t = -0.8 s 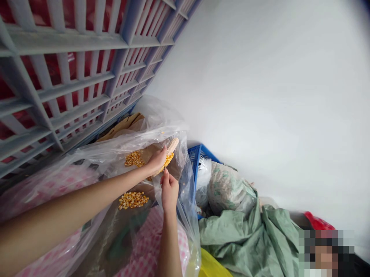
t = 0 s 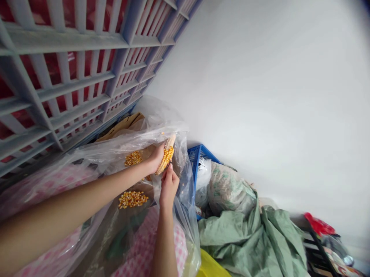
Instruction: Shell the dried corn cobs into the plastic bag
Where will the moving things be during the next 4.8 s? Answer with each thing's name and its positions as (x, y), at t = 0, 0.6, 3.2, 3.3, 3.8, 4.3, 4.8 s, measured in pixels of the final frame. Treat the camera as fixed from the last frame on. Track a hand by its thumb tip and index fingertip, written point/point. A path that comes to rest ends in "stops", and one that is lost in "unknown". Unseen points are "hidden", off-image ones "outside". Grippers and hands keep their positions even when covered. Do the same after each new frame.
partly shelled corn cob: (166, 156) (167, 163) (168, 159) (169, 158) (168, 160) (167, 166) (170, 159)
thin metal pick: (170, 163) (166, 172) hidden hidden hidden (168, 176) hidden
left hand: (165, 145)/(170, 154) (174, 152)/(169, 165) (170, 145)/(170, 159) (170, 144)/(170, 158) (171, 145)/(171, 160) (175, 157)/(168, 171) (172, 152)/(169, 164)
right hand: (172, 166)/(165, 180) (169, 172)/(165, 187) (171, 167)/(163, 178) (171, 166)/(163, 178) (172, 166)/(166, 180) (168, 174)/(168, 189) (169, 170)/(164, 184)

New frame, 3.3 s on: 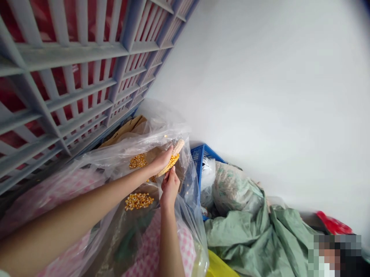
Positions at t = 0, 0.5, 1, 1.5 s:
partly shelled corn cob: (172, 159) (171, 162) (170, 168) (173, 160)
left hand: (172, 146)/(173, 159) (173, 146)/(174, 162) (177, 158)/(171, 172) (175, 153)/(172, 165)
right hand: (174, 168)/(167, 179) (175, 167)/(170, 181) (172, 176)/(172, 190) (172, 172)/(168, 185)

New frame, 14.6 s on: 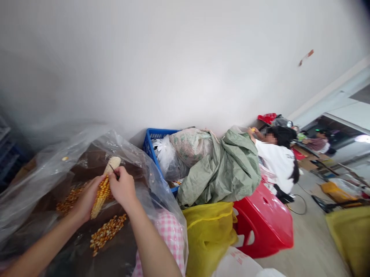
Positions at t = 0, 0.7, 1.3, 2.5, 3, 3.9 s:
partly shelled corn cob: (104, 189) (104, 187) (99, 190) (93, 191) (99, 190) (96, 193)
thin metal pick: (114, 171) (116, 171) (108, 175) (107, 177) (112, 176) (109, 179)
left hand: (107, 176)/(111, 177) (100, 176)/(111, 178) (94, 176)/(106, 179) (86, 172)/(104, 179) (90, 172)/(107, 183) (91, 173)/(107, 187)
right hand: (111, 174)/(110, 173) (112, 171)/(111, 176) (103, 176)/(110, 178) (102, 179)/(102, 181) (112, 174)/(105, 186) (107, 176)/(108, 191)

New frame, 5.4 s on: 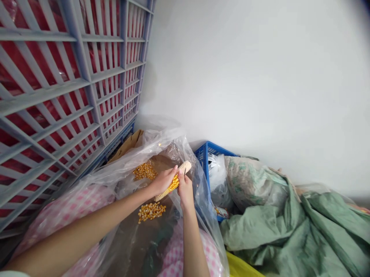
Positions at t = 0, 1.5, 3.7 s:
partly shelled corn cob: (174, 182) (169, 166) (169, 167)
thin metal pick: (184, 173) (178, 173) (172, 177)
left hand: (180, 167)/(180, 178) (171, 153)/(175, 160) (164, 160)/(170, 167)
right hand: (180, 171)/(174, 178) (182, 173)/(177, 181) (175, 180)/(169, 183)

